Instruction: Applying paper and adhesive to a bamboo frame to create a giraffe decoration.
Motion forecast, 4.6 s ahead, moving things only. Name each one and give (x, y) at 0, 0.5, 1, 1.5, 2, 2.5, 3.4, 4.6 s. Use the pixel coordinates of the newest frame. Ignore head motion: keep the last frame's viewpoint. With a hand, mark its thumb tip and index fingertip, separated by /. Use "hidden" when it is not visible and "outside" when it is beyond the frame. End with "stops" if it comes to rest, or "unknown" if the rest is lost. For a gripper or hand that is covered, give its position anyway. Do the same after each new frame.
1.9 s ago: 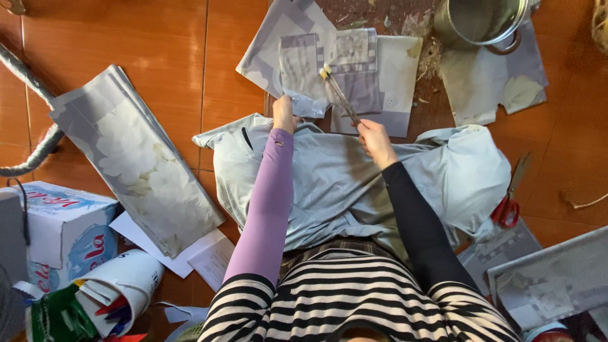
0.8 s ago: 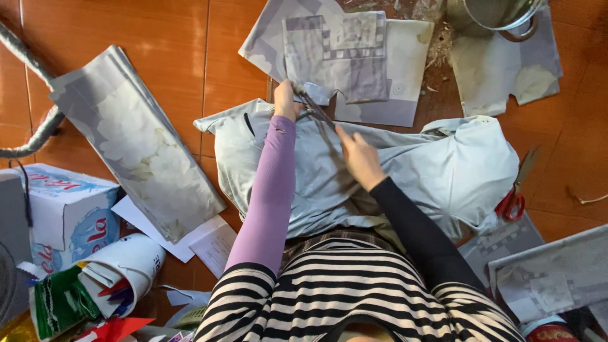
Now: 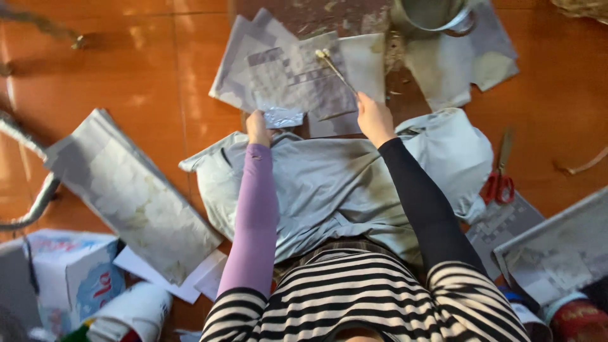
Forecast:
forked stick glue brush: (340, 77) (419, 32) stops
gray patterned cut paper piece: (298, 82) (295, 84) (283, 93) (285, 94) (284, 105) (284, 105) (294, 88) (293, 85)
woven bamboo giraffe frame: (581, 8) (581, 8) (581, 8) outside outside (59, 230) (124, 153) (88, 191)
left hand: (263, 110)/(269, 107) (260, 113)/(262, 109) (244, 118)/(251, 118) (248, 116)/(252, 119) (234, 105)/(209, 96) (69, 91)/(16, 74) (92, 136)/(83, 129) (196, 149)/(185, 139)
right hand: (363, 99)/(362, 92) (459, 30)/(439, 36) outside (527, 37)/(539, 35) (509, 47)/(525, 48) (268, 143)/(264, 142) (318, 136)/(316, 124) (327, 87)/(331, 76)

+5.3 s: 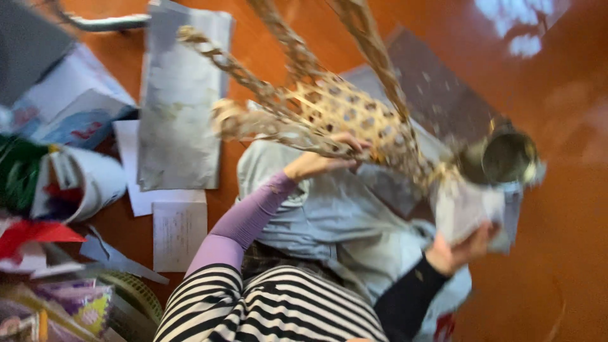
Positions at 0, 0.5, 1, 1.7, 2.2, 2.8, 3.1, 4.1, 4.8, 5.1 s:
gray patterned cut paper piece: (467, 209) (407, 145) (390, 149) (385, 147) (399, 145) (397, 143) (399, 143) (408, 142) (413, 141) (419, 139)
woven bamboo giraffe frame: (347, 116) (362, 117) (349, 117) (342, 109) (337, 110) (335, 113) (337, 115) (351, 121) (352, 126) (347, 119)
left hand: (353, 170)/(359, 161) (350, 170)/(360, 150) (358, 121)/(364, 111) (359, 114)/(359, 112) (357, 116)/(360, 111) (359, 114)/(361, 106) (358, 112)/(357, 111) (409, 107)/(406, 103) (388, 135)/(400, 122) (394, 121)/(395, 121)
right hand: (484, 230)/(499, 219) (368, 171)/(374, 164) (381, 166)/(363, 146) (440, 175)/(424, 167) (448, 159)/(454, 153) (425, 156)/(432, 146) (377, 161)/(404, 129) (377, 165)/(404, 131) (380, 161)/(404, 128) (381, 159)/(404, 127)

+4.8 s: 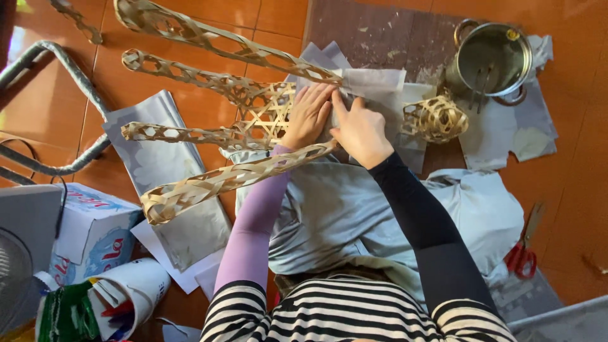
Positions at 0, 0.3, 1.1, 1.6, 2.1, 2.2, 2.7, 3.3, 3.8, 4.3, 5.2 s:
gray patterned cut paper piece: (356, 97) (360, 93) (340, 85) (337, 89) (332, 87) stops
left hand: (328, 104)/(333, 86) (328, 87)/(332, 86) (323, 99)/(319, 84) (333, 128)/(328, 111) (345, 135)/(336, 116) (349, 137)/(336, 114) (349, 139)/(343, 117) (343, 140)/(342, 117) stops
right hand: (333, 132)/(336, 91) (331, 131)/(334, 90) (337, 79)/(356, 41) (340, 75)/(353, 41) (338, 75)/(349, 47) (338, 75)/(349, 48) (339, 76)/(348, 53) stops

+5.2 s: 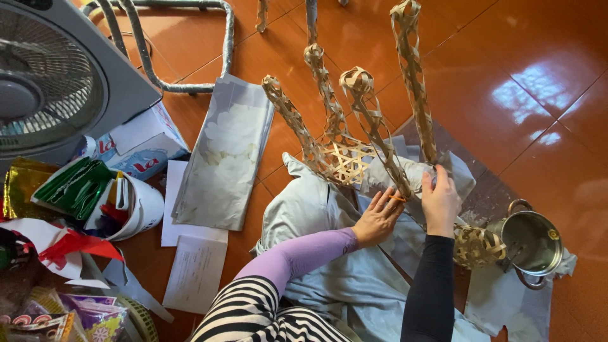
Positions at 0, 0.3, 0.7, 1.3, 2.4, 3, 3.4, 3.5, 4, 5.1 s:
left hand: (390, 220)/(404, 202) (391, 220)/(404, 202) (391, 220)/(404, 203) (392, 221)/(405, 203) (391, 220)/(404, 204) (391, 219)/(404, 203) (392, 220)/(404, 204) (392, 220)/(404, 204) (391, 219)/(405, 202) (369, 184)/(378, 181)

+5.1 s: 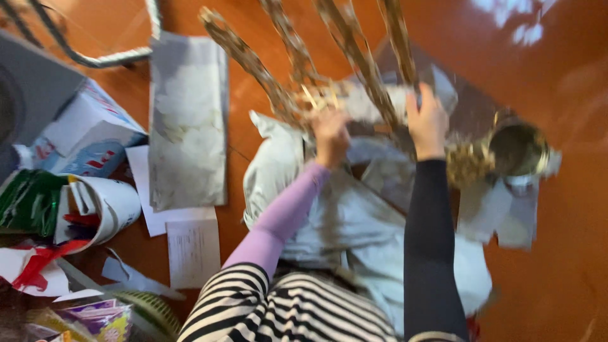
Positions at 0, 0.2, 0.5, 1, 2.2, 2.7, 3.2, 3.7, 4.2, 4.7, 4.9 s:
gray patterned cut paper piece: (389, 103) (397, 103) (391, 104) (387, 106) (380, 138) (372, 149) (375, 154) stops
woven bamboo giraffe frame: (337, 103) (348, 101) (342, 104) (334, 110) (333, 116) (324, 127) stops
left hand: (341, 123)/(350, 117) (333, 116)/(338, 109) (351, 117)/(344, 97) (368, 157)/(376, 129) (387, 113)/(391, 109) (377, 119)/(390, 105) (384, 127)/(388, 113) (400, 139)/(397, 126) (402, 140)/(398, 124) stops
right hand: (410, 94)/(422, 82) (413, 89)/(424, 78) (408, 93)/(421, 80) (400, 92)/(412, 80) (386, 143)/(406, 125) (380, 155)/(416, 132) (380, 157)/(416, 134) (379, 158)/(414, 132) (384, 162)/(412, 138) stops

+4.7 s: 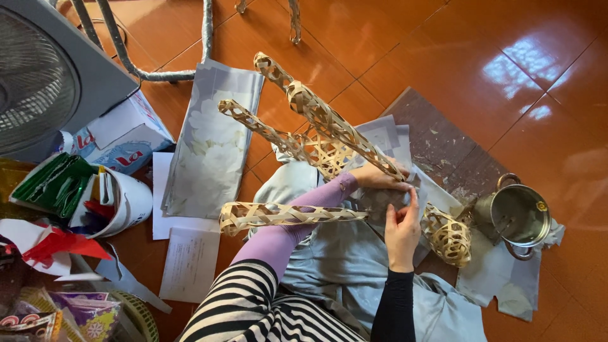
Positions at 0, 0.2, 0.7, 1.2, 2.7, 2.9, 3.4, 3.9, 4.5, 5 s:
left hand: (408, 188)/(407, 177) (406, 189)/(408, 175) (405, 190)/(401, 181) (403, 191)/(397, 183) (401, 177)/(423, 183) (403, 179)/(422, 185) (413, 183)/(422, 160) (410, 188)/(415, 182) (413, 184)/(410, 177) (412, 181)/(407, 173)
right hand: (390, 207)/(414, 189) (390, 207)/(414, 189) (388, 208)/(412, 189) (388, 208)/(412, 190) (404, 194)/(420, 178) (406, 190)/(419, 173) (409, 182)/(412, 167) (427, 178)/(409, 166) (442, 184)/(418, 173) (424, 224)/(424, 214)

